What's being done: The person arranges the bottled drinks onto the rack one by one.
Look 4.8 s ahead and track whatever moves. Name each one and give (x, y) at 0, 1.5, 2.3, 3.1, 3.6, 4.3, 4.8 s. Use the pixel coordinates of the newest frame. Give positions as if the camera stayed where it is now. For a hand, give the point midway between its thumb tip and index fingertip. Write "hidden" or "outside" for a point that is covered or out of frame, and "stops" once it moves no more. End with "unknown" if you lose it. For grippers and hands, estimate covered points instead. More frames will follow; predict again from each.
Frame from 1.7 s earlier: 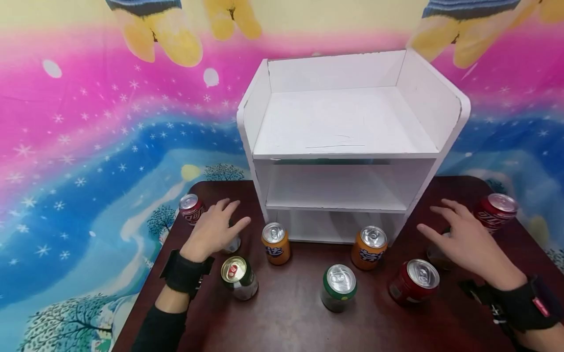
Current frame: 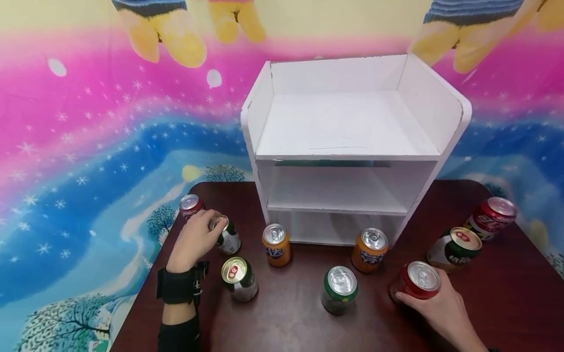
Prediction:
red Coca-Cola can: (416, 284) (423, 218) (394, 156) (373, 124) (364, 118) (351, 113) (335, 113)
right hand: (418, 281) (421, 211) (392, 143) (375, 108) (365, 101) (343, 120) (327, 120)

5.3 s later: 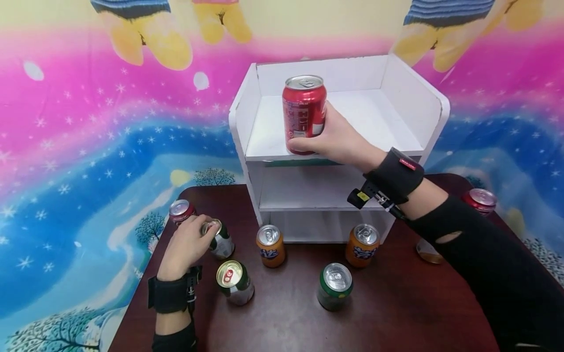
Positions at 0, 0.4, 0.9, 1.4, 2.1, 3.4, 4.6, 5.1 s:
red Coca-Cola can: (304, 114) (295, 115) (285, 115) (283, 115) (268, 114) (266, 114) (262, 111) (261, 110)
right hand: (297, 122) (288, 123) (279, 124) (279, 124) (265, 122) (265, 126) stops

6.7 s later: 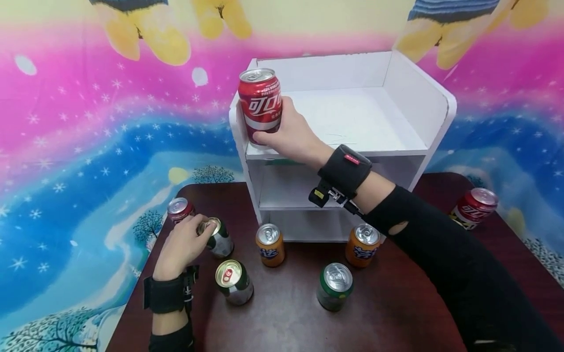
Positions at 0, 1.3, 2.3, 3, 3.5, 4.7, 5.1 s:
right hand: (264, 117) (260, 122) (261, 122) (263, 122) (262, 123) (306, 142) (351, 172)

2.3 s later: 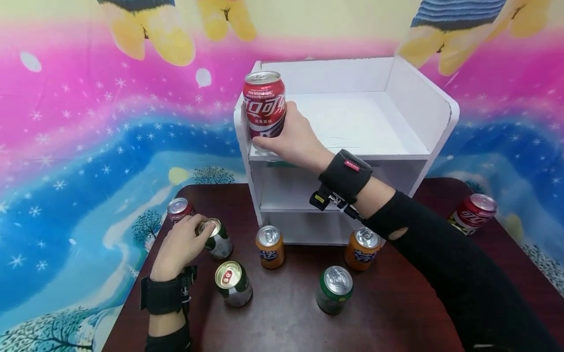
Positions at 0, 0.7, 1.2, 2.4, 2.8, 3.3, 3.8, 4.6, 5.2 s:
left hand: (214, 226) (214, 225) (213, 226) (214, 227) (216, 228) (214, 229) (219, 229) (223, 236) (214, 228)
right hand: (265, 124) (267, 123) (266, 125) (310, 144) (355, 174) (389, 227) (405, 243) (399, 250) (400, 248)

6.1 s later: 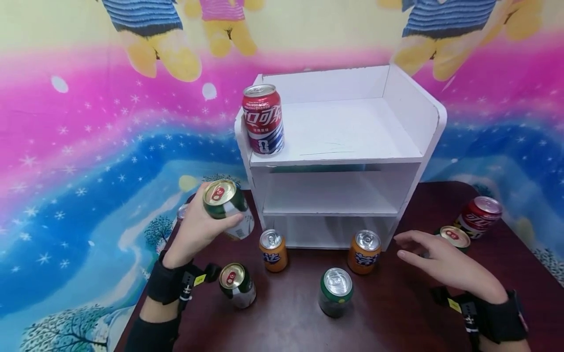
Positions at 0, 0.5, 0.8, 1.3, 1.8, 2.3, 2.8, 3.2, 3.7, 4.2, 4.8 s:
green and white kvass can with gold lid: (229, 208) (271, 180) (301, 154) (323, 131) (324, 124) (324, 119) stops
left hand: (236, 200) (283, 171) (313, 144) (333, 113) (334, 108) (330, 104) (325, 121) (323, 120) stops

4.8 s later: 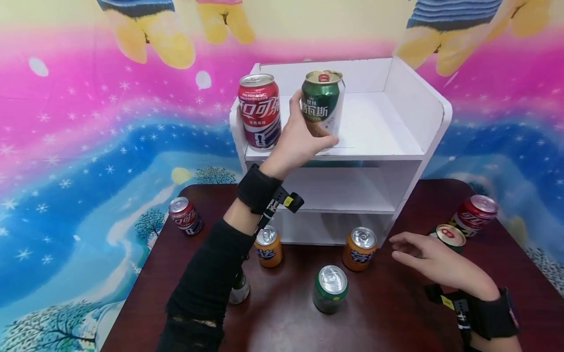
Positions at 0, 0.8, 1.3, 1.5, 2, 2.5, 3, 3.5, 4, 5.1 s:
left hand: (323, 111) (321, 108) (320, 110) (320, 110) (322, 108) (321, 109) (314, 119) (304, 180) (249, 214) (226, 214)
right hand: (395, 249) (397, 249) (397, 249) (398, 249) (397, 250) (398, 250) (396, 250) (394, 248) (378, 237) (355, 238)

